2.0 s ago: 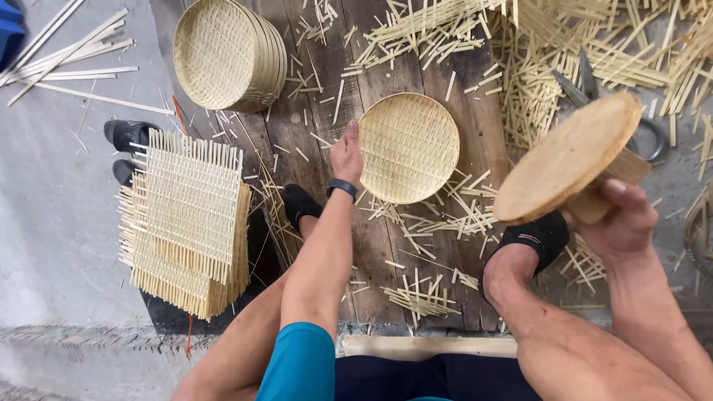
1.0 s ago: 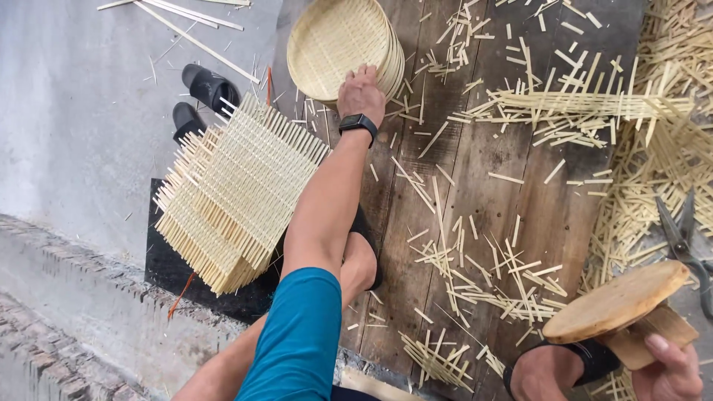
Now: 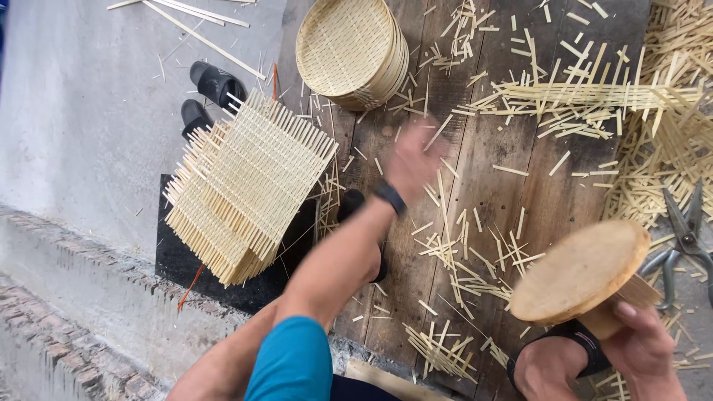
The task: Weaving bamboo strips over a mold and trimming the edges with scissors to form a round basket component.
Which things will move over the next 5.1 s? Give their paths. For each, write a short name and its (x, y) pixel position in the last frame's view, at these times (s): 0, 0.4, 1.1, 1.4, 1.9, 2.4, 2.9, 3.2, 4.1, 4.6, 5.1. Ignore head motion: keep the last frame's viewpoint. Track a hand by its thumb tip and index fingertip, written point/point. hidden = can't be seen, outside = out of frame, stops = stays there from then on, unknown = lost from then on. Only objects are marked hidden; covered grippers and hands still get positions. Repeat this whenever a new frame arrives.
round wooden mold: (582, 273) (519, 235) (509, 236) hidden hidden hidden hidden hidden hidden hidden hidden
woven bamboo mat: (265, 173) (265, 173) (418, 142) (517, 229) (501, 220) (516, 229) stops
left hand: (443, 143)/(435, 123) (462, 217)/(452, 188) (409, 232)/(430, 208) (501, 297)/(507, 263) (439, 214)/(435, 206) (584, 129)/(568, 57) (646, 129)/(624, 18) (655, 111)/(613, 8) (660, 98)/outside (591, 111)/(569, 29) (508, 150)/(507, 112)
right hand: (622, 304)/(606, 274) (563, 256)/(551, 247) (604, 251)/(579, 240) (559, 253)/(566, 242) (697, 241)/(712, 243) outside outside outside outside unknown

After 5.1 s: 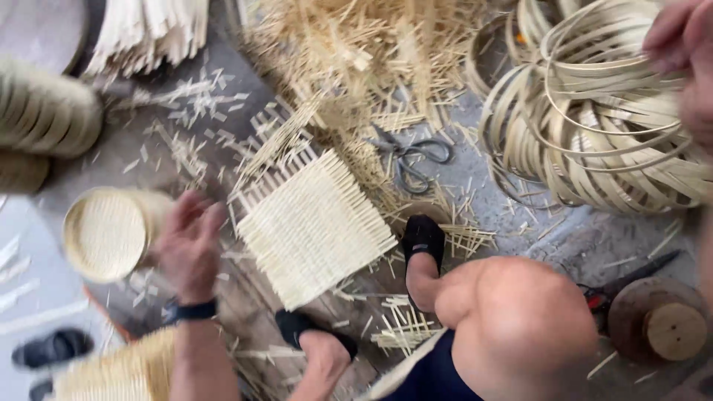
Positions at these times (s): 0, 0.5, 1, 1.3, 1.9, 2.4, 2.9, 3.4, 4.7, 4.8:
thin bamboo hoop: hidden (323, 237) (306, 230) (273, 200) (311, 227) (309, 233) (315, 234) (320, 240) stops
left hand: (215, 211)/(195, 193) (253, 237)/(273, 247) (231, 240)/(256, 242) (294, 233)/(300, 228) (238, 231)/(247, 251) (269, 256)/(264, 254) (276, 258)/(271, 256) (284, 270)/(275, 267) (283, 219)/(285, 214) (282, 218)/(284, 213)

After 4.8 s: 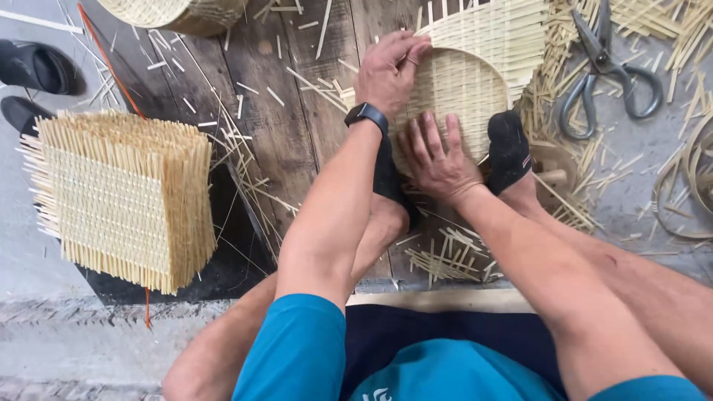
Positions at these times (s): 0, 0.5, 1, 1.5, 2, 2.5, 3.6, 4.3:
round wooden mold: hidden hidden hidden (447, 94) (430, 94) (458, 107) (461, 116) (481, 116)
woven bamboo mat: (457, 100) (463, 113) (455, 116) (521, 153) (486, 101) (523, 118) (536, 130) (564, 123)
large metal scissors: (604, 63) (604, 63) (604, 63) (604, 63) (582, 86) (608, 109) (570, 128) (540, 93)
left hand: (420, 46)/(425, 39) (430, 46)/(428, 45) (417, 37)/(405, 60) (429, 120)/(428, 85) (460, 98)/(380, 75) (452, 144)/(445, 61) (486, 143)/(450, 79) (484, 150)/(478, 81)
right hand: (410, 170)/(406, 129) (456, 49)/(456, 45) (503, 5)/(484, 23) (670, 114)/(674, 104) (564, 130)/(598, 107) (560, 149)/(571, 139) (554, 152)/(581, 150) (551, 113)/(581, 111)

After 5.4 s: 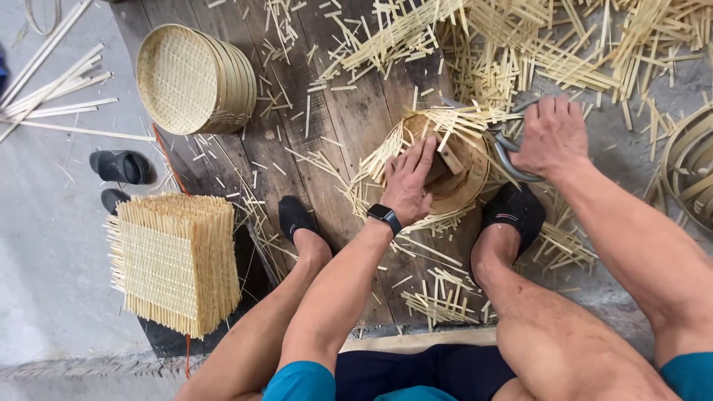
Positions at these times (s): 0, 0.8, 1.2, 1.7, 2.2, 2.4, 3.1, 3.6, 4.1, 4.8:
round wooden mold: (442, 165) (424, 163) (426, 166) (424, 161) (428, 162) (417, 161) (424, 164) (428, 175) stops
woven bamboo mat: (435, 165) (421, 158) (422, 162) (421, 157) (426, 159) (416, 161) (424, 166) (430, 171) (430, 173) (427, 178)
large metal scissors: (492, 125) (486, 129) (485, 126) (480, 124) (481, 121) (486, 122) (484, 123) (556, 99) stops
left hand: (422, 194)/(430, 137) (439, 178)/(392, 135) (434, 193)/(412, 135) (445, 186)/(403, 130) (436, 201)/(430, 132) (457, 172)/(401, 130) (440, 203)/(443, 147) (425, 123)/(414, 119) (403, 120)/(397, 120) (387, 194)/(390, 190)
right hand: (512, 139)/(543, 120) (501, 153)/(533, 113) (510, 142)/(539, 123) (508, 141)/(533, 128) (516, 137)/(530, 119) (512, 139)/(532, 118) (518, 135)/(537, 129) (501, 156)/(513, 145) (473, 169)/(481, 167) (477, 190)/(474, 191)

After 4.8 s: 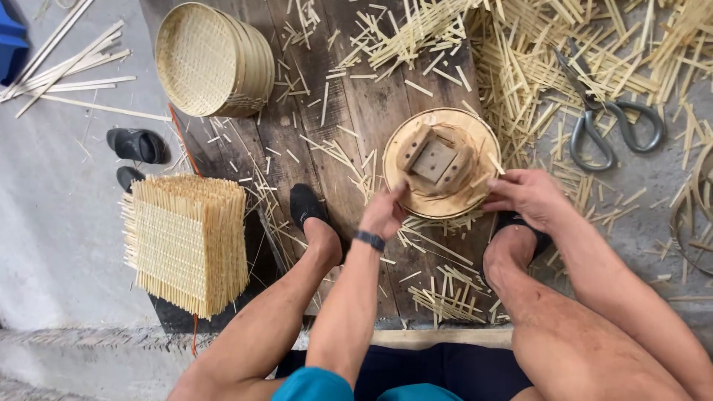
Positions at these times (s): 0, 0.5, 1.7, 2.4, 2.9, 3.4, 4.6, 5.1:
round wooden mold: (441, 160) (425, 158) (539, 155) (516, 154) (495, 158) (418, 155) (408, 148) (408, 148)
woven bamboo mat: (441, 164) (425, 160) (386, 157) (180, 69) (185, 83) (185, 83) (185, 83) (188, 56)
thin bamboo hoop: (441, 164) (425, 160) (386, 157) (180, 69) (185, 83) (185, 83) (185, 83) (188, 56)
left hand: (398, 180)/(402, 176) (396, 182)/(397, 178) (429, 171)/(416, 150) (226, 104)/(226, 90) (282, 109)/(261, 96) (350, 165)/(335, 144) (234, 142)/(243, 150) (182, 117)/(206, 98)
right hand: (492, 178)/(488, 179) (479, 169)/(501, 147) (570, 184)/(563, 162) (579, 182)/(574, 162) (563, 180)/(552, 166) (491, 159)/(487, 156) (540, 188)/(530, 186) unknown

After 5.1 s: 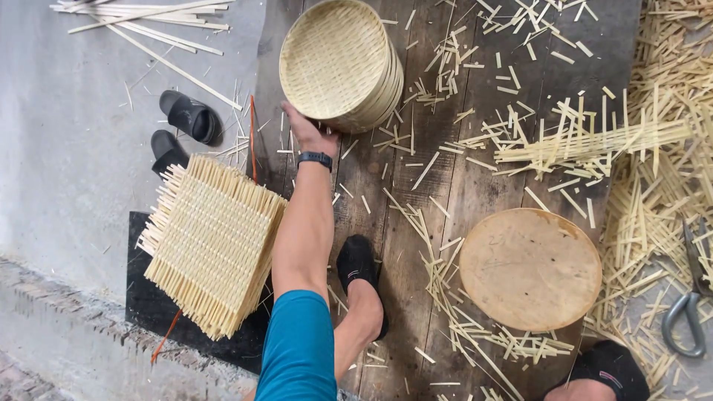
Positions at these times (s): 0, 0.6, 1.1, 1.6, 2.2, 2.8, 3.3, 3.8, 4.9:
round wooden mold: (530, 268) (530, 268) (490, 247) hidden hidden hidden hidden hidden hidden
woven bamboo mat: (333, 59) (354, 40) stops
thin bamboo hoop: (333, 59) (354, 40) stops
stack of round baskets: (343, 69) (369, 56) stops
woven bamboo mat: (208, 245) (208, 245) (189, 214) (518, 273) (507, 241) (510, 250) stops
left hand: (280, 105)/(304, 96) (301, 183)/(243, 136) (207, 220)/(203, 217) (472, 296)/(490, 291) (427, 225)/(422, 214) (394, 201)/(363, 182) (393, 203)/(366, 181) (419, 220)/(394, 191) (542, 234)/(545, 300)

